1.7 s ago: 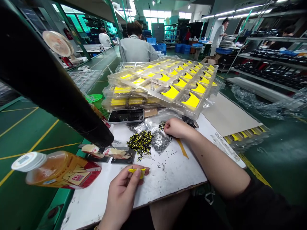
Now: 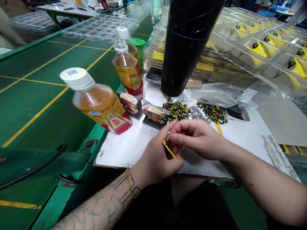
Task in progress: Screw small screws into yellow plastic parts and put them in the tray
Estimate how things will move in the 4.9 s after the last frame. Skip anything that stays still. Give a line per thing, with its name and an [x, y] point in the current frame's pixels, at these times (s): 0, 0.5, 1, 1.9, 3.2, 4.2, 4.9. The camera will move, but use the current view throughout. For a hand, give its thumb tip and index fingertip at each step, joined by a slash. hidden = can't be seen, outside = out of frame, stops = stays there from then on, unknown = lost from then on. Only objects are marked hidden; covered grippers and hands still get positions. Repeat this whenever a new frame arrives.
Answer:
yellow plastic part: [169, 149] [168, 149] [169, 150] [167, 130] [166, 134] [166, 131] [167, 136]
black electric screwdriver: [187, 38] [187, 38] [187, 38] [187, 38] [187, 38] [187, 38] outside
small black and yellow clip: [169, 135] [169, 135] [171, 132] [174, 127] [174, 131] [172, 131] [172, 134]
left hand: [179, 155]/[178, 122] [180, 155]/[179, 122] [177, 156]/[175, 120] [170, 134]/[174, 122] [175, 138]/[174, 135] [163, 126]/[168, 132] [163, 127]/[167, 129]
right hand: [172, 138]/[171, 142] [171, 138]/[171, 142] [169, 142]/[171, 147] [174, 125]/[174, 134] [178, 141]/[177, 143] [180, 120]/[181, 125] [191, 83]/[188, 66]

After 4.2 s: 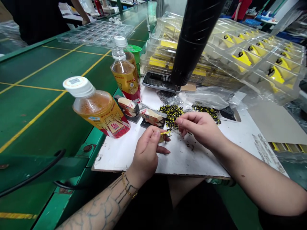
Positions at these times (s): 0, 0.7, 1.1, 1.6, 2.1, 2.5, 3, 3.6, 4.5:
yellow plastic part: [163, 134] [164, 139] [167, 136] [168, 137] [165, 137] [170, 144] [169, 145] [169, 147] [171, 148]
black electric screwdriver: [197, 35] [190, 12] [274, 63] [244, 93] [259, 82] [247, 93] [249, 88] [254, 98] [245, 104]
small black and yellow clip: [168, 134] [169, 137] [171, 137] [172, 138] [171, 136] [176, 144] [174, 146] [176, 148] [176, 150]
left hand: [160, 129]/[165, 134] [160, 130]/[164, 132] [163, 133]/[167, 133] [164, 133]/[168, 133] [173, 143]/[168, 131] [175, 146]/[174, 133] [171, 146]/[175, 134] [174, 149]/[174, 135] [174, 150]/[176, 140]
right hand: [176, 123]/[177, 128] [182, 93]/[181, 76] [212, 107]/[218, 63] [196, 117]/[200, 101] [209, 108]/[209, 91] [211, 121]/[211, 96] [209, 116]/[209, 96] [233, 110]/[228, 92] [216, 126]/[215, 104]

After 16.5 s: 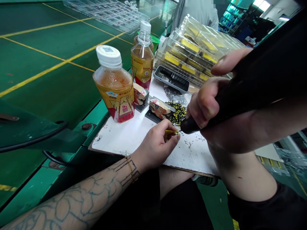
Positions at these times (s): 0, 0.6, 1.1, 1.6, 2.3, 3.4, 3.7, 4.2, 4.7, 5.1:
yellow plastic part: [171, 133] [171, 132] [168, 132] [165, 132] [171, 135] [162, 125] [161, 124] [158, 125] [167, 130] [170, 133]
black electric screwdriver: hidden hidden [266, 54] [233, 9] stops
small dark metal clip: hidden hidden hidden hidden hidden [172, 125] [174, 127] [178, 125] [183, 121] [180, 128]
left hand: [182, 136]/[176, 133] [182, 136]/[176, 134] [177, 131]/[173, 133] [165, 118]/[161, 120] [169, 121]/[170, 119] [173, 126]/[169, 122] [171, 125]/[167, 122] [169, 124]/[165, 122] [170, 129]/[172, 131] [172, 133]/[176, 131]

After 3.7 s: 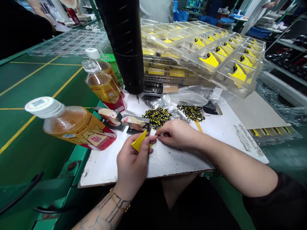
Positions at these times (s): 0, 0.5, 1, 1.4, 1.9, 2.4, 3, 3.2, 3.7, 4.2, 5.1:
yellow plastic part: [140, 141] [137, 143] [146, 146] [149, 149] [153, 151] [151, 153] [154, 155] [152, 152] [148, 151] [146, 151] [146, 144]
small dark metal clip: [159, 135] [158, 134] [157, 133] [156, 141] [158, 146] [157, 149] [160, 151] [158, 149] [152, 146] [151, 145] [152, 141]
left hand: [149, 139]/[146, 136] [147, 139]/[146, 136] [147, 145]/[153, 144] [151, 147]/[156, 143] [155, 150]/[160, 153] [154, 150]/[156, 159] [158, 153]/[156, 160] [155, 150]/[155, 149] [150, 150]/[150, 144] [149, 149]/[149, 143] [149, 141]/[147, 137]
right hand: [161, 138]/[156, 138] [160, 136]/[160, 134] [160, 132]/[157, 131] [155, 138]/[156, 138] [159, 144]/[159, 145] [158, 150]/[158, 149] [158, 152]/[165, 153] [154, 150]/[161, 153] [153, 148]/[156, 152] [152, 145]/[158, 153] [150, 88]/[155, 49]

